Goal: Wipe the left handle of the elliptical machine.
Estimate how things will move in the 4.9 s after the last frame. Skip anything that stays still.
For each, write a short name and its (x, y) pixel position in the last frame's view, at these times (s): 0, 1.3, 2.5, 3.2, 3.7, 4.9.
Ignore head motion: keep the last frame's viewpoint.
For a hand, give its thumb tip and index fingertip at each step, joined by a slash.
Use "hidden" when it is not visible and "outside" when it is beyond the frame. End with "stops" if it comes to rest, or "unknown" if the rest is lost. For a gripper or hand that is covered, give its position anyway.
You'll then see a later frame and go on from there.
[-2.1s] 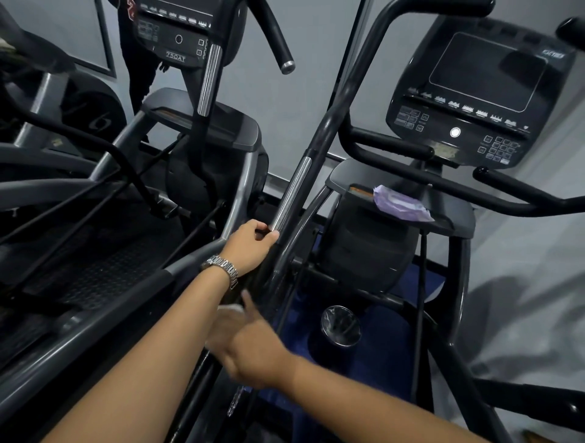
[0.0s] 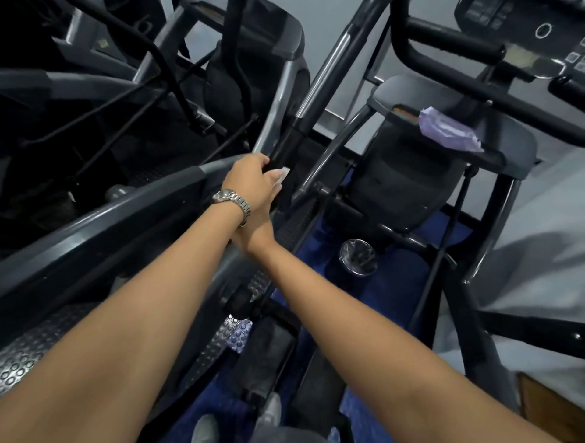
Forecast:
white wet wipe: (282, 175) (246, 183) (197, 233) (149, 293) (154, 284) (236, 203)
left hand: (280, 169)/(267, 159) (227, 181)/(238, 183) (207, 207)/(218, 217) (210, 217)/(212, 233) (206, 212)/(217, 227) (204, 176)/(220, 197)
right hand: (224, 209)/(234, 197) (242, 205)/(240, 178) (204, 229)/(209, 241) (152, 294)/(156, 289) (155, 285)/(156, 280) (227, 207)/(228, 214)

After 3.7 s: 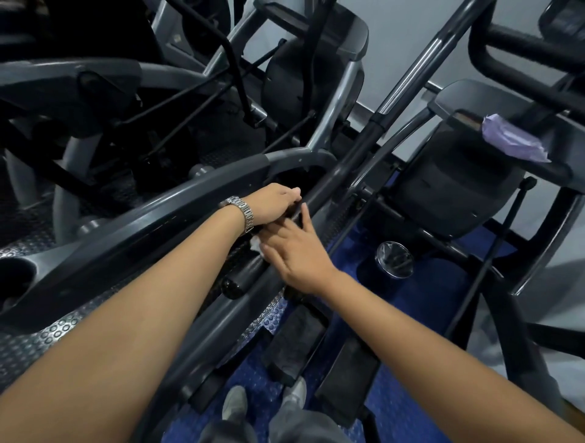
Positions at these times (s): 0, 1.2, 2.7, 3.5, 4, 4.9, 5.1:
white wet wipe: (257, 244) (316, 187) (256, 239) (281, 229) (327, 168) (303, 202) (343, 175)
left hand: (299, 189)/(303, 204) (300, 158)/(305, 179) (289, 171)/(296, 192) (307, 154)/(312, 172) (309, 144)/(316, 162) (343, 147)/(344, 149) (350, 134)/(352, 135)
right hand: (262, 243)/(255, 242) (309, 189)/(307, 195) (233, 264)/(246, 234) (267, 240)/(253, 234) (322, 172)/(314, 165) (309, 210)/(289, 197) (340, 195)/(317, 173)

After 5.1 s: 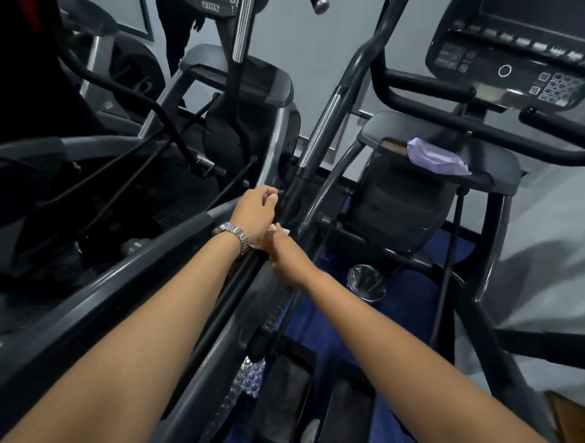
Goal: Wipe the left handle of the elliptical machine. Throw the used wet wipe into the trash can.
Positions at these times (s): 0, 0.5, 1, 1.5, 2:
white wet wipe: (277, 232) (284, 183) (392, 175) (426, 206) (431, 227)
left hand: (273, 194)/(277, 193) (326, 156)/(338, 148) (397, 175)/(405, 165) (424, 206)/(428, 204) (425, 226)/(429, 227)
right hand: (277, 254)/(250, 235) (317, 197)/(312, 181) (396, 180)/(393, 172) (432, 208)/(430, 204) (427, 227)/(430, 223)

